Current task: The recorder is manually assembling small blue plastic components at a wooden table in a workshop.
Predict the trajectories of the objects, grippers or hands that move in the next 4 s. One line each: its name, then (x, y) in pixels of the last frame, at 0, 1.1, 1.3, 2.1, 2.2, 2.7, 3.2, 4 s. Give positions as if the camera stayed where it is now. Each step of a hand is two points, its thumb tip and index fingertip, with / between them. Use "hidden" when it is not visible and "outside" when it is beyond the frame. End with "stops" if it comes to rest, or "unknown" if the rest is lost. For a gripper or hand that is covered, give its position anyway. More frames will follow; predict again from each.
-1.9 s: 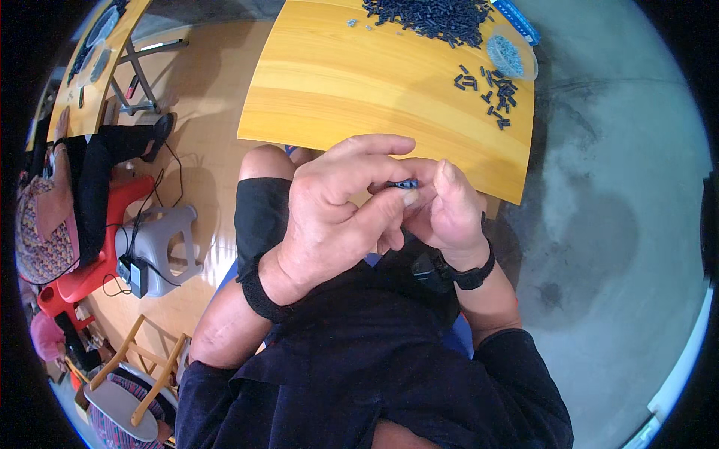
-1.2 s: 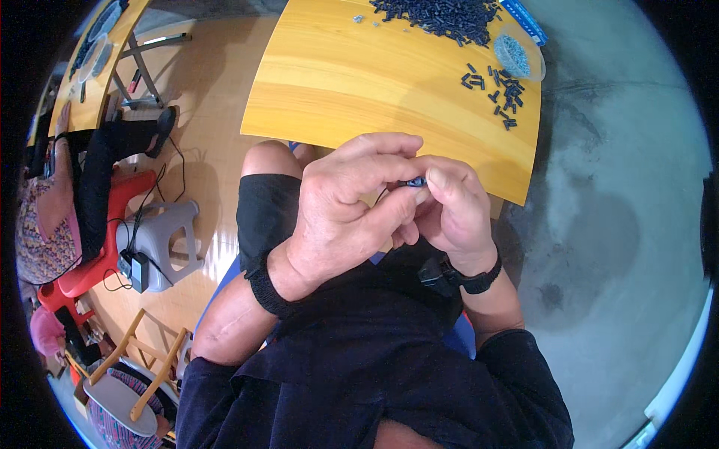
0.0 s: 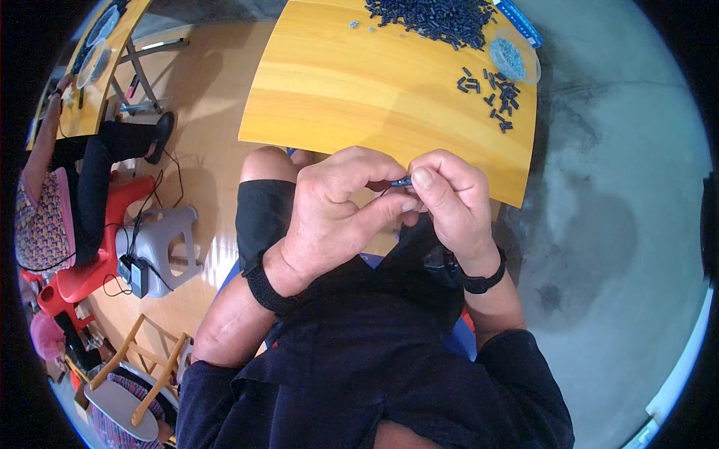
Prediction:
small dark blue plastic assembly: (402, 182) (457, 110) (471, 101) hidden hidden hidden hidden hidden
small dark blue plastic housing: hidden hidden hidden hidden hidden hidden (437, 50) (369, 120)
left hand: (408, 197)/(405, 182) (312, 134)/(306, 121) (321, 117)/(314, 113) (337, 107)/(331, 111) (337, 108)/(331, 112) (336, 110)/(330, 113) (338, 110)/(332, 107) (369, 127)/(369, 120)
right hand: (418, 171)/(407, 186) (462, 110)/(461, 113) (475, 103)/(476, 105) (451, 61)/(451, 64) (458, 61)/(458, 64) (448, 46)/(447, 45) (439, 54)/(439, 55) (375, 118)/(374, 121)

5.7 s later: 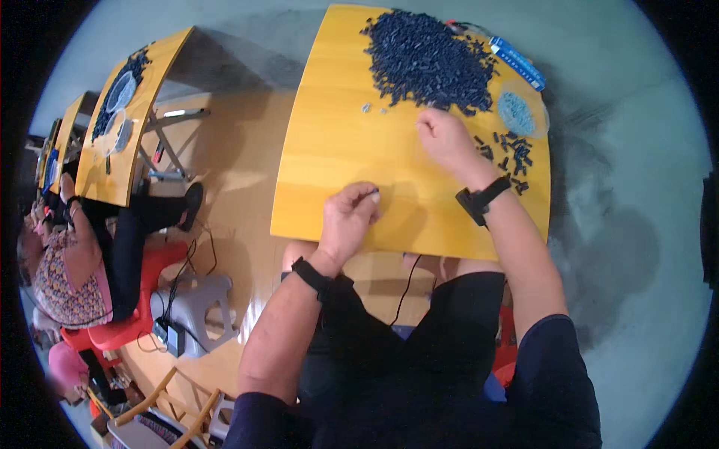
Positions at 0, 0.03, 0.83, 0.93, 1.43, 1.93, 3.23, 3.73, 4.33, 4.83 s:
small dark blue plastic housing: (376, 191) (374, 192) (407, 258) (412, 267) (417, 292) (409, 302) (412, 322) (415, 327) (413, 314) (397, 304)
tiny metal spring: hidden hidden (426, 270) (424, 284) (424, 308) hidden (417, 337) (420, 336) (418, 323) (436, 311)
left hand: (378, 199)/(379, 195) (376, 200)/(377, 195) (405, 269)/(405, 253) (410, 278)/(412, 262) (414, 302)/(419, 287) (409, 312)/(415, 297) (411, 329)/(416, 320) (414, 333)/(419, 322) (414, 323)/(420, 313) (400, 315)/(404, 303)
right hand: (418, 129)/(421, 128) (420, 132)/(421, 133) (435, 265)/(426, 267) (435, 277)/(426, 277) (434, 299)/(424, 300) (430, 308)/(418, 311) (426, 328)/(418, 330) (428, 322)/(421, 326) (425, 315)/(421, 317) (447, 297)/(442, 304)

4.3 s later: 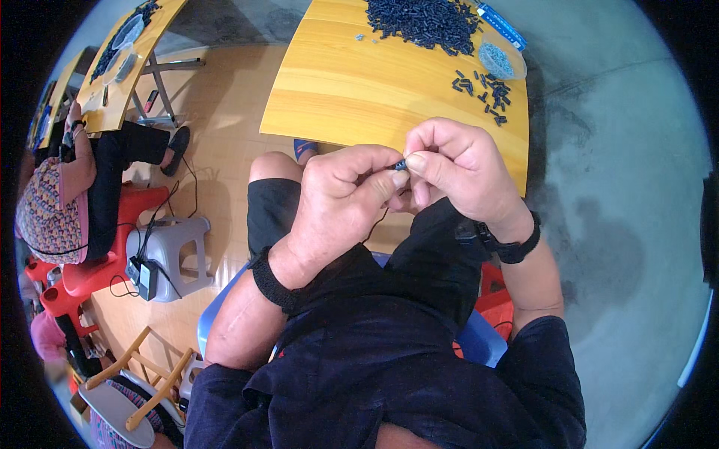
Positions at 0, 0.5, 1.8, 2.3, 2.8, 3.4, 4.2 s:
small dark blue plastic housing: (400, 165) (384, 156) (394, 165) (386, 155) (385, 148) (379, 148) (369, 137)
tiny metal spring: (406, 162) (424, 142) (401, 163) hidden hidden hidden hidden
left hand: (401, 175)/(407, 164) (387, 168)/(391, 157) (396, 171)/(402, 162) (389, 164)/(395, 156) (388, 159)/(394, 150) (383, 154)/(392, 145) (371, 144)/(372, 135)
right hand: (413, 157)/(408, 164) (433, 132)/(429, 145) (410, 160)/(410, 167) (402, 149)/(397, 151) (407, 150)/(400, 142) (399, 147)/(391, 136) (453, 57)/(451, 56)

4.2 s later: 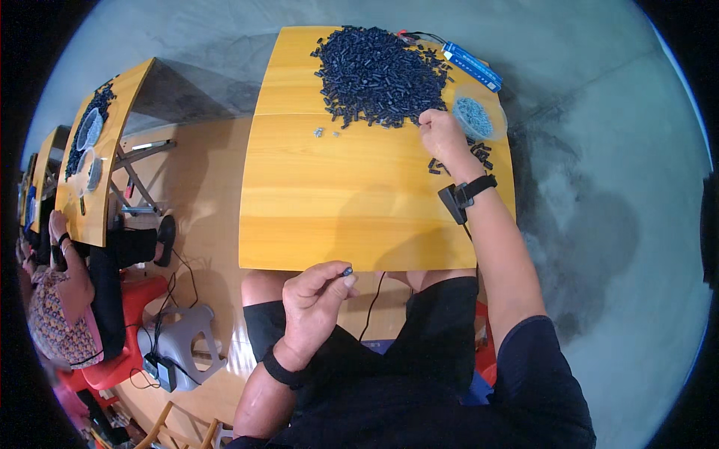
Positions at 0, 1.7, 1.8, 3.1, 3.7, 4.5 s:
small dark blue plastic housing: (347, 272) (343, 269) (342, 269) (348, 258) (355, 279) (372, 321)
small dark blue plastic insert: hidden hidden hidden (415, 113) (387, 251) (395, 319)
left hand: (351, 280)/(350, 269) (346, 277)/(344, 267) (346, 277)/(343, 267) (349, 267)/(348, 255) (361, 287)/(360, 274) (374, 331)/(378, 320)
right hand: (426, 125)/(424, 123) (410, 119)/(408, 117) (409, 119)/(407, 116) (419, 116)/(415, 111) (397, 247)/(383, 240) (406, 317)/(392, 312)

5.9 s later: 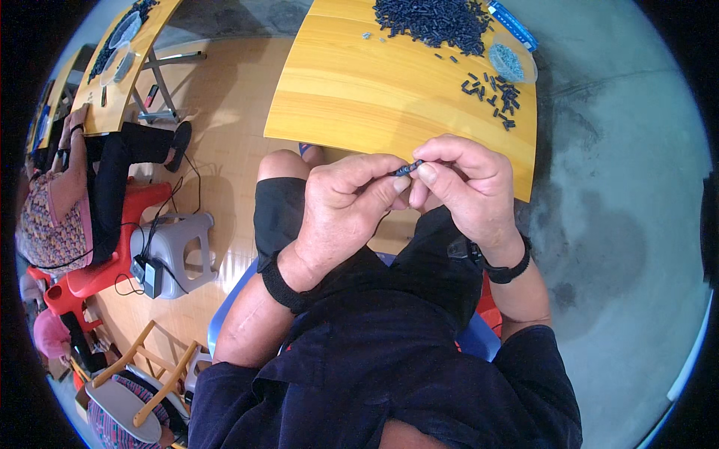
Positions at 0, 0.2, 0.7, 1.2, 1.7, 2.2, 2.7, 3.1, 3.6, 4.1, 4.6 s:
small dark blue plastic housing: (402, 171) (403, 172) (405, 178) (404, 177) (410, 183) (416, 189) (421, 185) (426, 188) (427, 191) stops
small dark blue plastic insert: (416, 165) (416, 165) (416, 173) (413, 174) (419, 181) (425, 195) (440, 186) (438, 185) (439, 190) stops
left hand: (400, 180)/(409, 170) (402, 182)/(410, 172) (406, 186)/(411, 173) (401, 184)/(409, 175) (411, 194)/(416, 182) (413, 197)/(421, 186) (424, 201)/(430, 186) (425, 202)/(429, 188) (428, 207)/(430, 193) (431, 211)/(431, 197) (430, 205)/(429, 193)
right hand: (425, 167)/(415, 159) (424, 168)/(415, 159) (426, 177)/(417, 170) (424, 177)/(417, 171) (428, 180)/(422, 177) (433, 191)/(423, 183) (449, 190)/(442, 179) (447, 190)/(442, 183) (449, 191)/(442, 186) (452, 194)/(445, 191) (449, 190)/(439, 189)

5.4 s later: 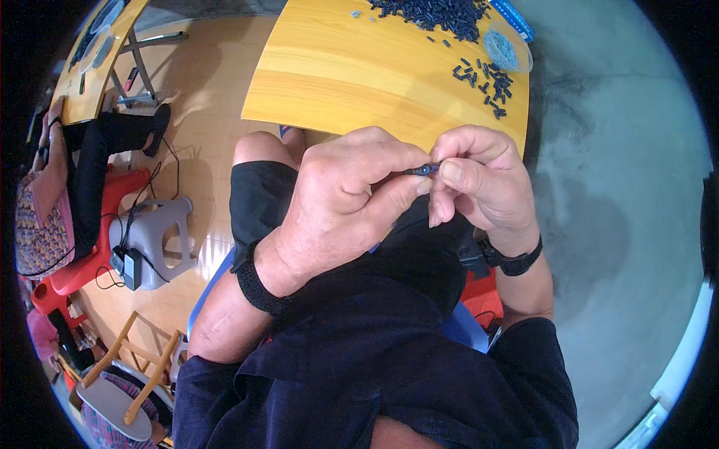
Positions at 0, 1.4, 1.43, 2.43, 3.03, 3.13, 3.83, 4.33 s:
small dark blue plastic housing: (422, 171) (426, 175) (426, 175) (421, 182) (429, 189) (429, 189) (428, 185) (435, 196)
small dark blue plastic insert: (435, 167) (438, 174) (438, 174) (437, 182) (442, 192) (443, 191) (440, 186) (445, 199)
left hand: (424, 186)/(424, 169) (420, 187)/(420, 171) (420, 187)/(420, 170) (423, 198)/(430, 173) (427, 202)/(430, 189) (426, 202)/(430, 188) (428, 197)/(430, 182) (435, 209)/(435, 197)
right hand: (449, 165)/(437, 165) (448, 177)/(441, 169) (449, 178)/(441, 168) (447, 186)/(444, 172) (449, 198)/(446, 183) (450, 197)/(447, 183) (453, 186)/(413, 168) (457, 201)/(423, 203)

